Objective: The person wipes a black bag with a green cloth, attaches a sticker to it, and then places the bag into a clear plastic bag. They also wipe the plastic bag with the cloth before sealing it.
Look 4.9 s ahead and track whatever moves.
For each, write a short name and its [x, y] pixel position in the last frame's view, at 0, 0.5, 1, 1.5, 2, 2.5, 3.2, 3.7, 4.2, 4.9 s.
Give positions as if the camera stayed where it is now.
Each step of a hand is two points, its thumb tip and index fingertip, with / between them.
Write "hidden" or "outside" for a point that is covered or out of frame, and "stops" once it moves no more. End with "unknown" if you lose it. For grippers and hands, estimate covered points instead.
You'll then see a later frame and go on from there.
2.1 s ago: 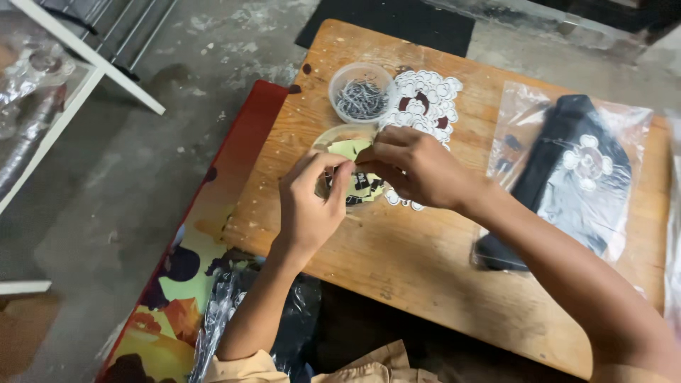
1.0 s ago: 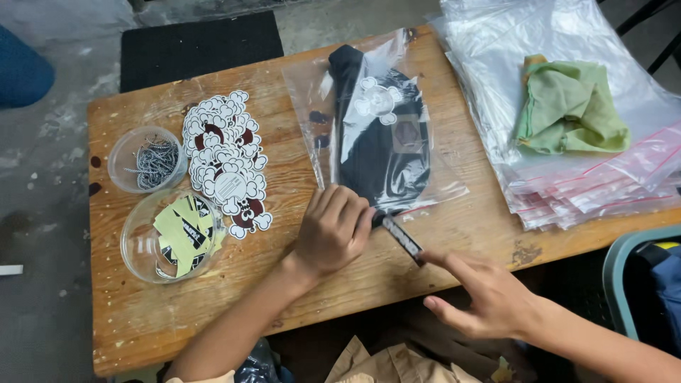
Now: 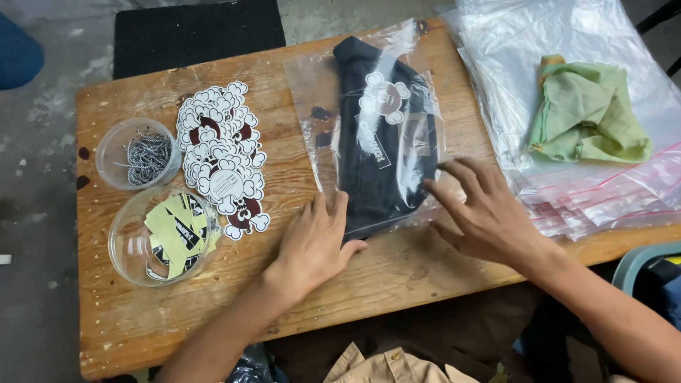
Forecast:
clear zip bag containing a black waist bag: [375, 133] [377, 130] [380, 124] [388, 126] [388, 125] [387, 128] [390, 127] [395, 129] stops
left hand: [360, 248]/[342, 196] [352, 229]/[342, 215] [339, 223]/[342, 209] [338, 224]/[328, 200] [340, 226]/[336, 208] [347, 234]/[340, 220] [352, 234]/[344, 222] [357, 238]/[347, 230] stops
right hand: [430, 219]/[424, 181] [441, 201]/[422, 186] [471, 192]/[475, 201] [480, 190]/[484, 197] [476, 195]/[480, 204] [468, 197]/[479, 209] [465, 200]/[476, 210] [462, 206]/[473, 216] [455, 210]/[466, 218] [451, 211]/[459, 217]

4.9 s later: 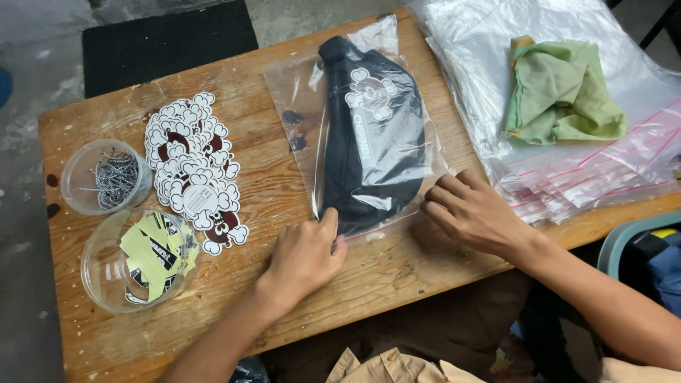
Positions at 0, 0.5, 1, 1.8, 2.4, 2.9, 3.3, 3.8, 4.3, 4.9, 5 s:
right hand: [428, 206]/[437, 212] [424, 206]/[438, 214] [420, 213]/[429, 220] [415, 216]/[426, 220] [412, 220]/[424, 222] [404, 223]/[417, 223] [401, 225]/[414, 225] [392, 230]/[407, 230] [384, 229]/[400, 229] [387, 231]/[398, 229] [390, 233]/[397, 229]

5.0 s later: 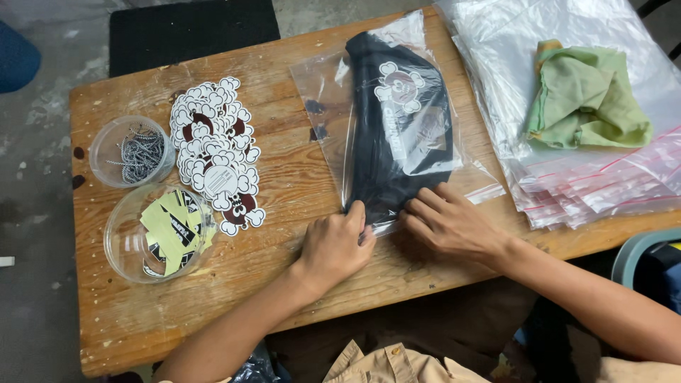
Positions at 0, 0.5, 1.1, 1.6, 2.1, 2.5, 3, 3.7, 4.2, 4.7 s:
right hand: [409, 224]/[416, 221] [409, 221]/[426, 222] [401, 225]/[417, 225] [397, 223]/[412, 225] [390, 228]/[402, 227] [390, 227]/[404, 227] [388, 232]/[398, 228] [379, 232]/[391, 227] stops

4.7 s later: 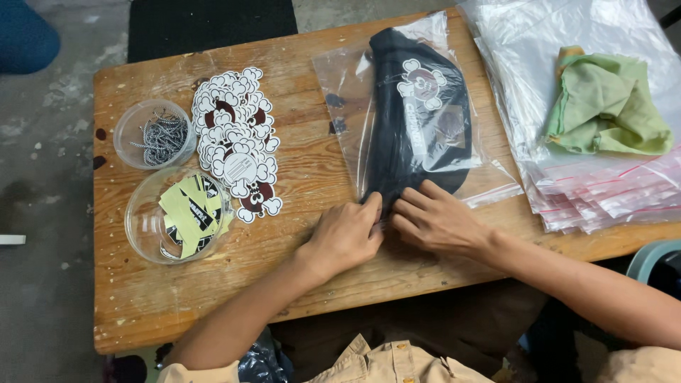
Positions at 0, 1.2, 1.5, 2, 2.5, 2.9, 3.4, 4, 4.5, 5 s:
clear zip bag containing a black waist bag: [412, 123] [411, 123] [411, 122] [411, 121] [396, 154] [401, 158] [477, 169] [423, 163] [432, 175] [431, 171]
left hand: [376, 229]/[375, 219] [372, 236]/[370, 219] [371, 238]/[370, 218] [367, 239]/[366, 215] [383, 207]/[373, 170] [394, 223]/[405, 181] [438, 199]/[476, 162] [426, 217]/[432, 193] [461, 148]/[482, 98] [449, 179]/[464, 115]
right hand: [394, 225]/[403, 220] [385, 228]/[393, 223] [382, 231]/[390, 225] [377, 229]/[385, 224] [409, 168]/[424, 173] [438, 82]/[472, 89] [579, 97]/[559, 107] [422, 183]/[459, 106] [423, 186]/[446, 144] [424, 200]/[469, 120]

